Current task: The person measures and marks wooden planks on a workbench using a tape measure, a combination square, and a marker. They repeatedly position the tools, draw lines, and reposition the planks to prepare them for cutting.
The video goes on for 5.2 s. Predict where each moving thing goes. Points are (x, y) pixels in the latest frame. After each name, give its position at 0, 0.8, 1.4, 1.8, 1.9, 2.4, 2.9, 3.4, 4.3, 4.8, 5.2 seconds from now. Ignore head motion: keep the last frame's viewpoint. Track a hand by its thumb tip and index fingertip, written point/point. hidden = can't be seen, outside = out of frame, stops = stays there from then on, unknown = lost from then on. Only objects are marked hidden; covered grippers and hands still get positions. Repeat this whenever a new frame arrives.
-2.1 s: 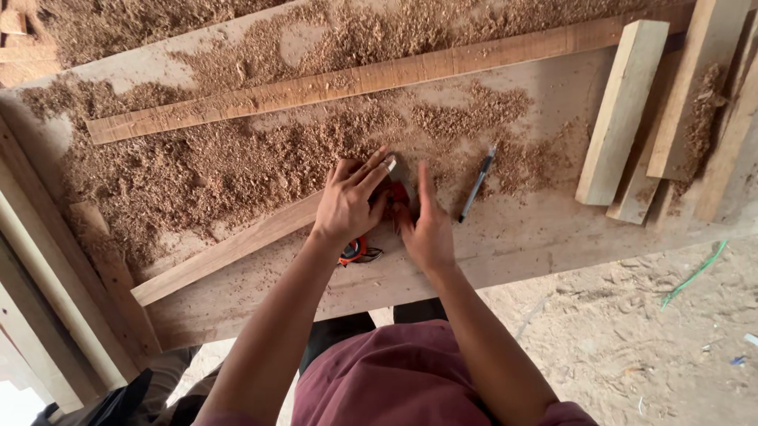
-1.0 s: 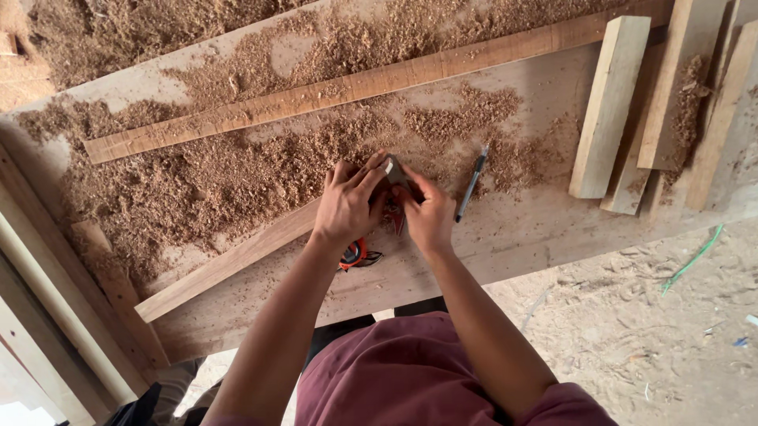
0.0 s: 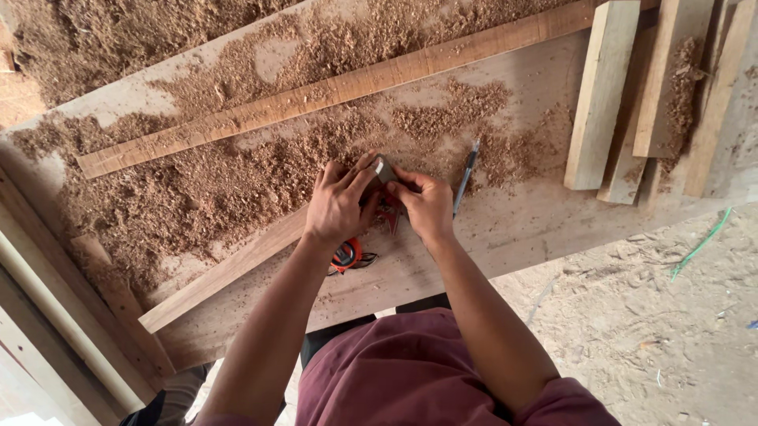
red and steel combination square: (390, 206) (404, 203) (405, 203) (404, 202) (402, 200) (403, 205) (398, 206) (397, 210) (403, 206) (402, 208) (395, 203)
gray marker pen: (465, 178) (465, 178) (504, 148) (439, 161) (437, 160) (435, 161) (453, 180) (427, 178) (435, 159) (432, 158) (432, 193)
right hand: (389, 183)/(391, 168) (492, 173)/(471, 161) (481, 139)/(482, 138) (405, 153)/(405, 148) (403, 153)/(404, 149) (402, 154)/(401, 154) (424, 166)/(425, 158) (400, 173)/(398, 166) (403, 158)/(401, 154) (400, 160)/(397, 154) (408, 188)/(412, 180)

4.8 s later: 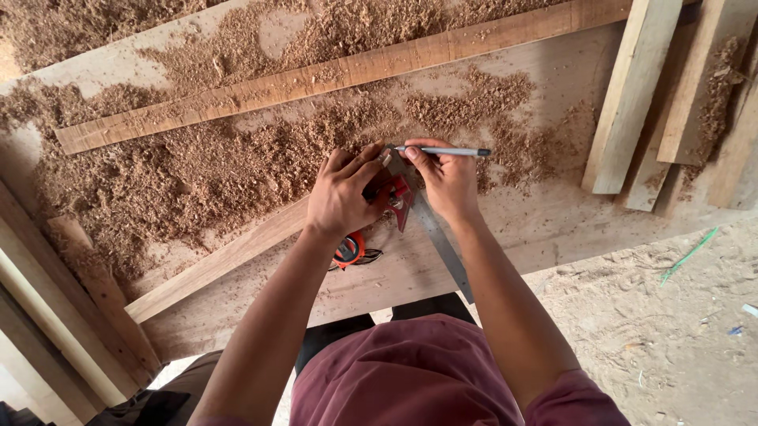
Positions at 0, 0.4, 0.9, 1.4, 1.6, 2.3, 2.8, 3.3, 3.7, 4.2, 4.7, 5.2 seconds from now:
gray marker pen: (444, 150) (441, 187) (439, 209) (430, 218) (432, 218) (447, 185) (443, 206) (455, 182) (442, 169) (436, 173) (435, 172) (438, 240)
right hand: (410, 150)/(407, 144) (416, 180)/(421, 172) (416, 191)/(414, 179) (418, 195)/(408, 179) (420, 192)/(409, 182) (425, 162)/(423, 151) (418, 186)/(420, 171) (424, 165)/(421, 153) (412, 158)/(411, 143) (405, 160)/(406, 143) (405, 159)/(404, 148) (419, 217)/(428, 211)

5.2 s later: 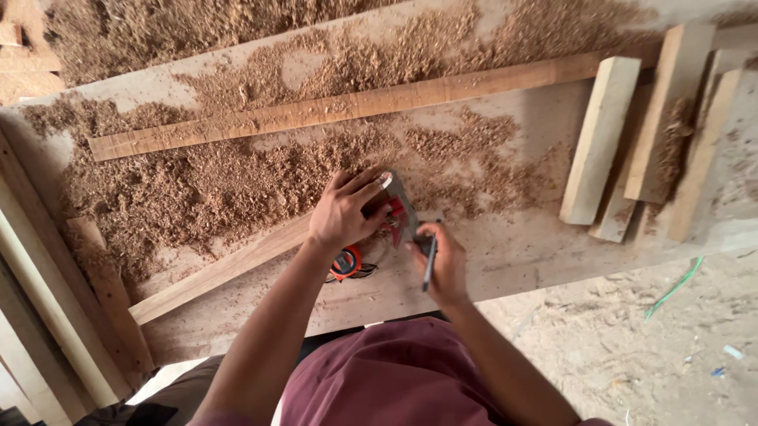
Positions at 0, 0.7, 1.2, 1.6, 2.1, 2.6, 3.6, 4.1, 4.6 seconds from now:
light brown wooden plank: (265, 246) (261, 255) (261, 289) (278, 281) (261, 322) (261, 241) (167, 317) outside outside
red and steel combination square: (404, 218) (468, 186) (467, 208) stops
gray marker pen: (430, 262) (471, 239) (451, 271) (469, 301) (471, 362) (477, 306) (353, 306) (334, 371) outside
left hand: (385, 209)/(382, 177) (357, 219)/(350, 194) (344, 271)/(308, 233) (308, 279)/(283, 252) (298, 318)/(280, 309) (322, 277)/(331, 267) outside unknown
right hand: (413, 239)/(421, 234) (446, 213)/(454, 195) (385, 267)/(396, 209) (395, 292)/(412, 229) (398, 338)/(427, 266) (442, 301)/(458, 254) (306, 321)/(303, 290) outside/(211, 377) outside/(169, 365)

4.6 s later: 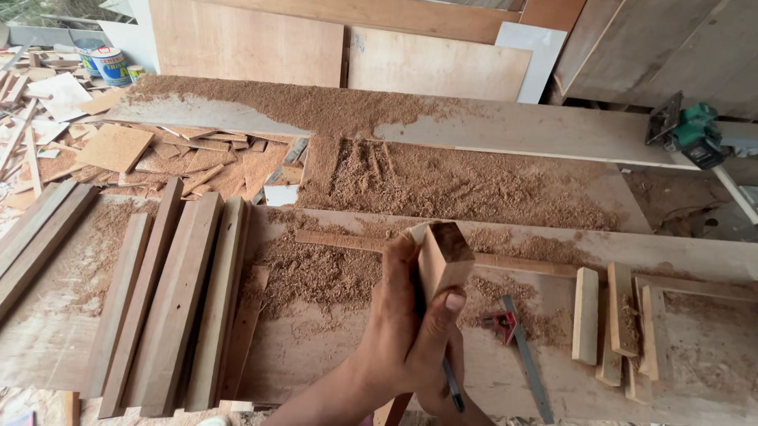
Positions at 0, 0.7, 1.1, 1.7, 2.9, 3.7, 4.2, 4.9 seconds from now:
light brown wooden plank: (436, 278) (413, 284) (402, 282) (416, 334) (417, 321) (415, 322) (417, 319) (395, 331)
gray marker pen: (452, 383) (451, 330) (440, 334) (427, 342) (434, 360) (437, 391) (497, 373) (451, 358)
orange tape measure: (422, 346) (422, 346) (422, 346) (422, 346) (427, 350) (413, 383) (468, 374) (423, 359)
left hand: (452, 292)/(428, 243) (382, 206)/(387, 187) (360, 180)/(343, 150) (314, 308)/(306, 299) (324, 342)/(320, 317) (401, 373)/(425, 389) (406, 324)/(411, 295) (381, 334)/(364, 311)
right hand: (410, 321)/(412, 288) (407, 316)/(409, 281) (403, 312)/(399, 309) (407, 343)/(407, 316) (418, 367)/(426, 348) (408, 396)/(427, 376) (475, 366)/(481, 366) (430, 363)/(440, 349)

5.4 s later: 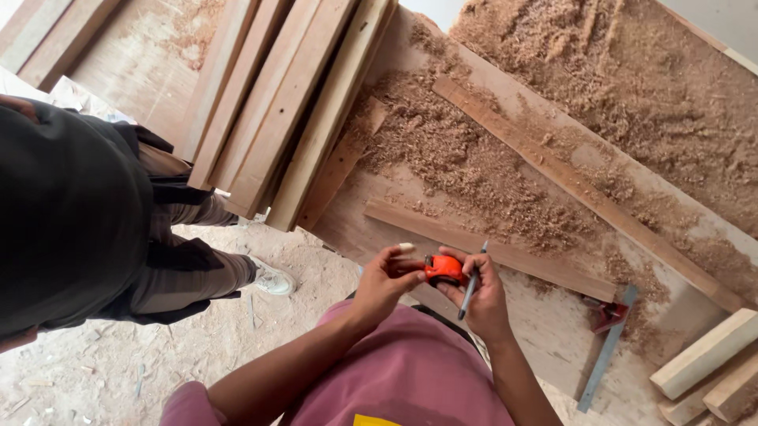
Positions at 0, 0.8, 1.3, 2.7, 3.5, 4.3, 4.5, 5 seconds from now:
light brown wooden plank: (491, 251) (491, 251) (491, 251) (506, 253) (520, 258) stops
red and steel combination square: (615, 322) (615, 322) (615, 322) (615, 322) (615, 322) (615, 322) (615, 322) (631, 332)
gray marker pen: (473, 283) (483, 287) (565, 295) (609, 296) (626, 308) (646, 331) (598, 351) (604, 378)
orange tape measure: (445, 270) (470, 278) (554, 285) (590, 287) (614, 297) (617, 295) (616, 292) (617, 288)
left hand: (420, 277)/(413, 248) (379, 237)/(369, 222) (360, 203)/(341, 190) (495, 276)/(524, 260) (493, 276)/(516, 264) (504, 278)/(519, 263) stops
right hand: (440, 285)/(464, 273) (471, 291)/(475, 277) (550, 296)/(566, 286) (592, 298)/(610, 291) (620, 309)/(632, 301) (629, 316)/(655, 320) (582, 342)/(608, 349) (588, 360)/(607, 376)

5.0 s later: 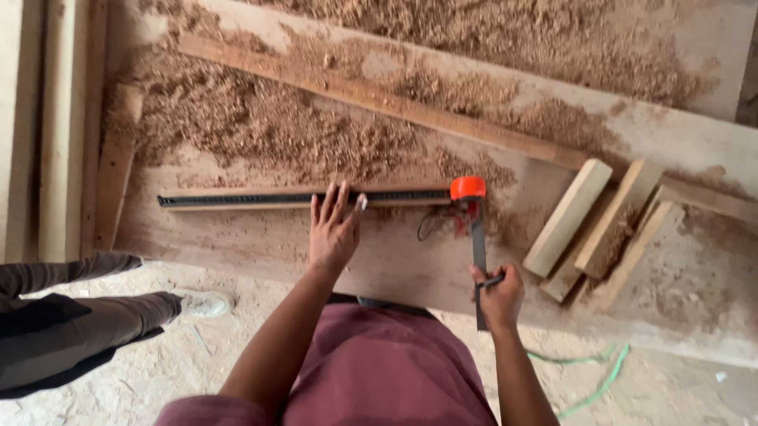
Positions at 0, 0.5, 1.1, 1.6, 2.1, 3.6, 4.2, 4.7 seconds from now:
light brown wooden plank: (308, 198) (307, 198) (301, 197) (287, 196) (306, 199) (324, 202) (313, 211) (312, 209)
red and steel combination square: (476, 227) (489, 226) (568, 198) (423, 281) (414, 279) stops
gray marker pen: (490, 280) (522, 268) (583, 289) (473, 291) (363, 206) (351, 219) (463, 221) (465, 214)
orange tape measure: (468, 188) (471, 192) (418, 197) (378, 194) (358, 195) (352, 206) (461, 203) (465, 199)
left hand: (354, 217)/(364, 197) (349, 221)/(368, 197) (368, 217)/(362, 196) (357, 225)/(360, 200) (352, 225)/(360, 201) (208, 196)/(175, 191) (194, 203)/(149, 195) (168, 190)/(147, 180)
right hand: (471, 269)/(493, 277) (500, 261)/(524, 270) (565, 268)/(577, 275) (474, 286)/(467, 280) (361, 204)/(345, 188) (354, 212)/(342, 204) (462, 215)/(440, 204) (468, 206)/(448, 204)

